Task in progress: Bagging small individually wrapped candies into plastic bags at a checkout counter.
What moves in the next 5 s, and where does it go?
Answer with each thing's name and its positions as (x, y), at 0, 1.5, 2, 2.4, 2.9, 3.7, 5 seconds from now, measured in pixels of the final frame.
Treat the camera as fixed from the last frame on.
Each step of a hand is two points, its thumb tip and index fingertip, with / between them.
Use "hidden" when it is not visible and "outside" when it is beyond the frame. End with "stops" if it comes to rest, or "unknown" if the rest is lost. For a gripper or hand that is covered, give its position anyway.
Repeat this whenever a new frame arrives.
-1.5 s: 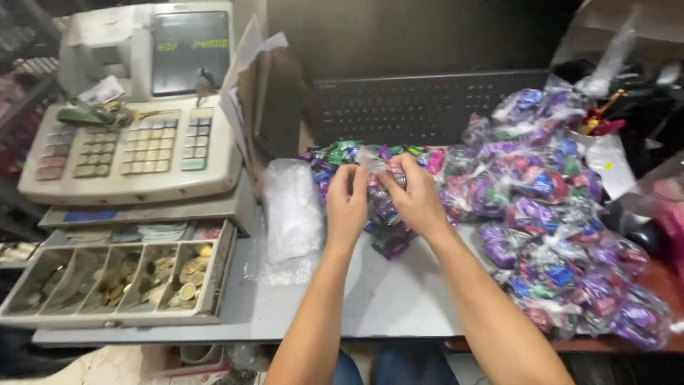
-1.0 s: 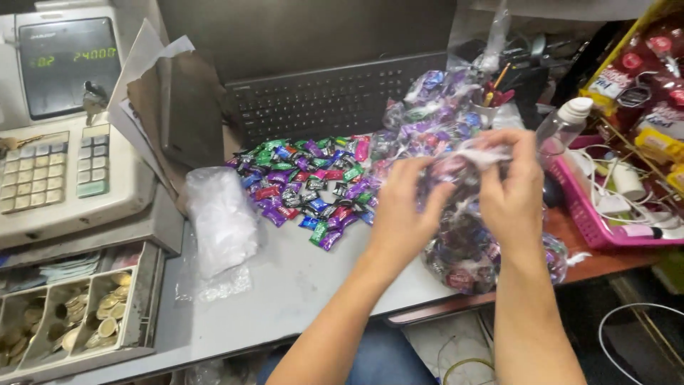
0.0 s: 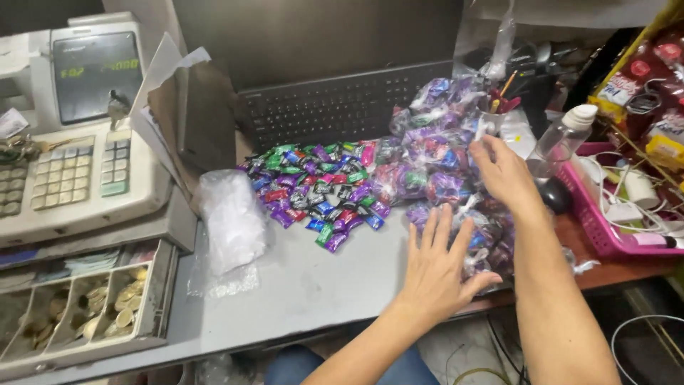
clear plastic bag: hidden (252, 231) (295, 202) (300, 202) (294, 193) (289, 194) (286, 227)
pack of empty plastic bags: (231, 226) (221, 209) (218, 214) (200, 233) stops
left hand: (499, 278)/(471, 219) (246, 241)/(251, 233) (230, 253)/(227, 234) (278, 182)/(263, 167) (253, 183)/(236, 180) (294, 188)/(283, 203) (268, 197)/(273, 200)
right hand: (474, 143)/(482, 139) (255, 219)/(255, 221) (296, 170)/(304, 165) (301, 187)/(308, 170) (325, 170)/(339, 151) (297, 193)/(311, 175) (289, 213)/(280, 198)

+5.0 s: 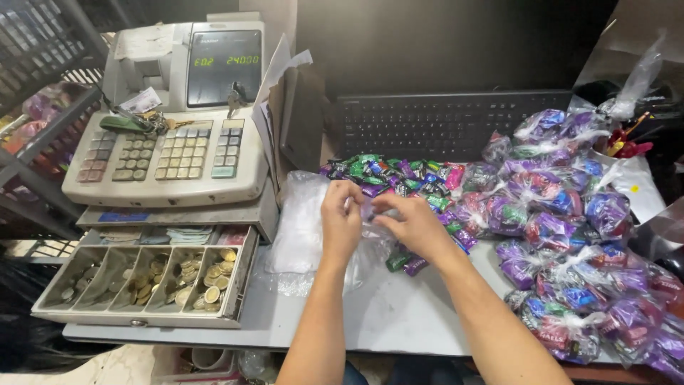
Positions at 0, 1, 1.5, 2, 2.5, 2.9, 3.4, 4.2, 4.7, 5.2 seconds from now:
clear plastic bag: (369, 235) (373, 264) (356, 236) (385, 219) (386, 202) (375, 201) (382, 215) (389, 208) (398, 210) (391, 204)
pack of empty plastic bags: (299, 228) (311, 220) (295, 225) stops
black wrapped candy: hidden hidden hidden hidden hidden (432, 196) (386, 189) hidden hidden hidden
left hand: (355, 201)/(361, 206) (361, 229)/(375, 232) (332, 207)/(342, 195) (387, 218)/(385, 177) (377, 193)/(359, 152) (372, 189)/(349, 149) (387, 203)/(372, 159) (393, 215)/(386, 167) (397, 204)/(380, 156) (387, 198)/(369, 155)
right hand: (374, 221)/(368, 205) (367, 199)/(359, 190) (402, 180)/(393, 170) (411, 193)/(392, 181) (442, 199)/(430, 199) (431, 203)/(423, 195) (391, 184)/(382, 174) (397, 201)/(391, 203) (421, 208)/(419, 207) (441, 204)/(433, 194)

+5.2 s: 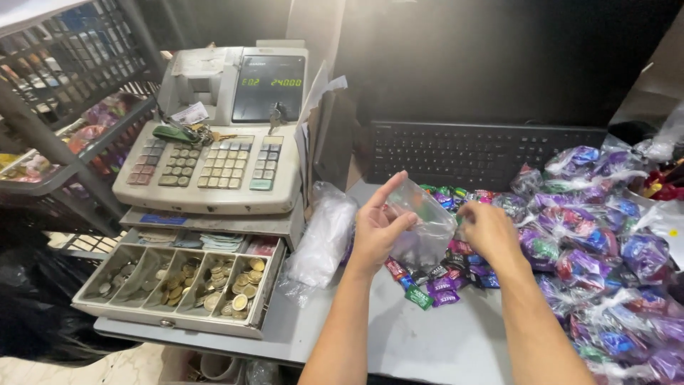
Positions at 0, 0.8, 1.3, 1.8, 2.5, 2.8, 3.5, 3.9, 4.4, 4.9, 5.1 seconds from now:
red wrapped candy: hidden hidden hidden hidden hidden hidden hidden hidden (419, 216) (402, 246) (402, 247)
dark wrapped candy: hidden hidden hidden hidden hidden hidden hidden hidden hidden (449, 223) (467, 185)
right hand: (467, 229)/(458, 219) (453, 232)/(449, 228) (457, 218)/(450, 213) (448, 216)/(450, 192) (458, 235)/(453, 228) (464, 234)/(458, 224) (436, 215)/(435, 200) (465, 239)/(453, 236) (442, 208)/(444, 190) (450, 226)/(447, 230) (479, 187)/(473, 190)

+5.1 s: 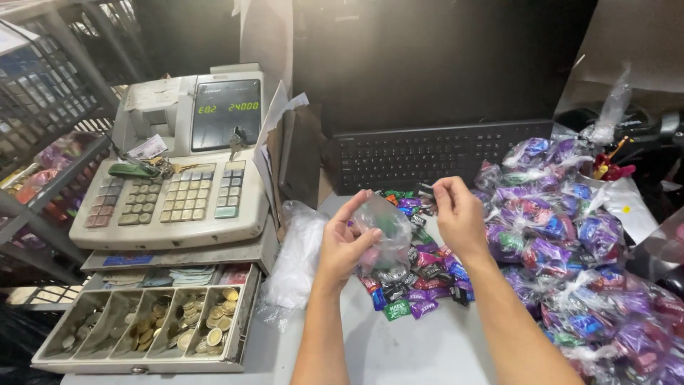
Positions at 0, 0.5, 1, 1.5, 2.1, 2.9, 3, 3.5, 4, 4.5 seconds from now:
left hand: (381, 235)/(362, 192) (382, 236)/(364, 191) (381, 234)/(362, 191) (375, 228)/(352, 185) (372, 228)/(349, 185) (379, 230)/(355, 187) stops
right hand: (438, 188)/(433, 192) (412, 245)/(408, 229) (419, 203)/(413, 193) (415, 199)/(405, 184) (415, 236)/(411, 227) (425, 242)/(416, 242) (425, 245)/(419, 238) (408, 216)/(404, 204) (436, 248)/(425, 246) (437, 230)/(430, 213)

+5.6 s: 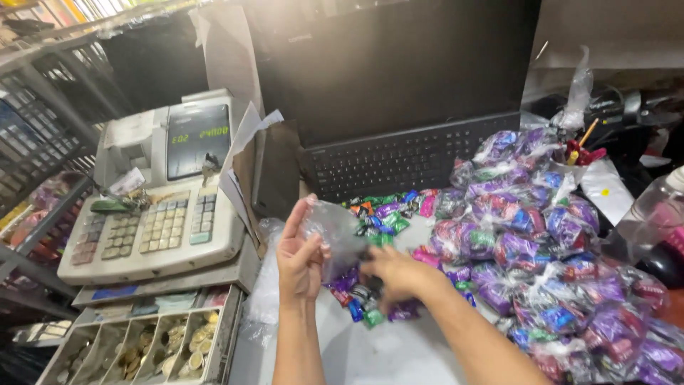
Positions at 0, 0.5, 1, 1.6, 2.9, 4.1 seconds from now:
clear plastic bag: (335, 237) (349, 249) (353, 252) stops
left hand: (319, 235)/(301, 201) (338, 240)/(318, 201) (351, 247)/(332, 204) (343, 242)/(321, 204) (350, 245)/(330, 203) (350, 246)/(332, 204)
right hand: (387, 317)/(363, 276) (390, 228)/(382, 218) (370, 228)/(366, 207) (398, 256)/(388, 249) (380, 222)/(362, 211) (368, 251)/(368, 232)

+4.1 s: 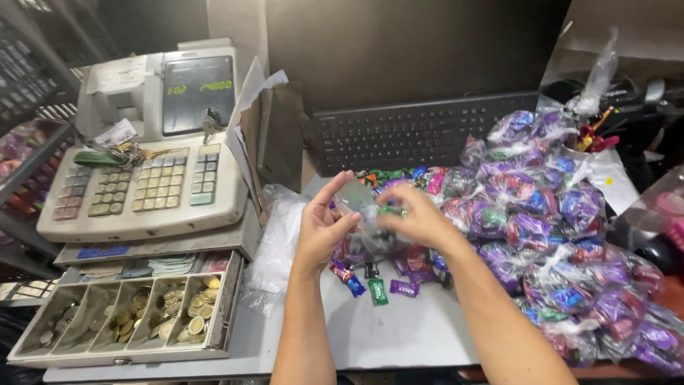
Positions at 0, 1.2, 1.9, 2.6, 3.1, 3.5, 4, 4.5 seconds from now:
purple wrapped candy: hidden hidden hidden (427, 232) (375, 220) hidden hidden hidden
left hand: (361, 217)/(343, 172) (370, 217)/(352, 172) (366, 220)/(350, 173) (370, 223)/(355, 176) (372, 228)/(359, 178) (369, 224)/(354, 177) (370, 227)/(356, 177) (374, 230)/(360, 179)
right hand: (376, 224)/(377, 205) (432, 272)/(425, 249) (440, 270)/(439, 237) (446, 246)/(439, 236) (397, 210)/(388, 186) (405, 233)/(403, 222) (461, 266)/(453, 243) (392, 220)/(405, 210)

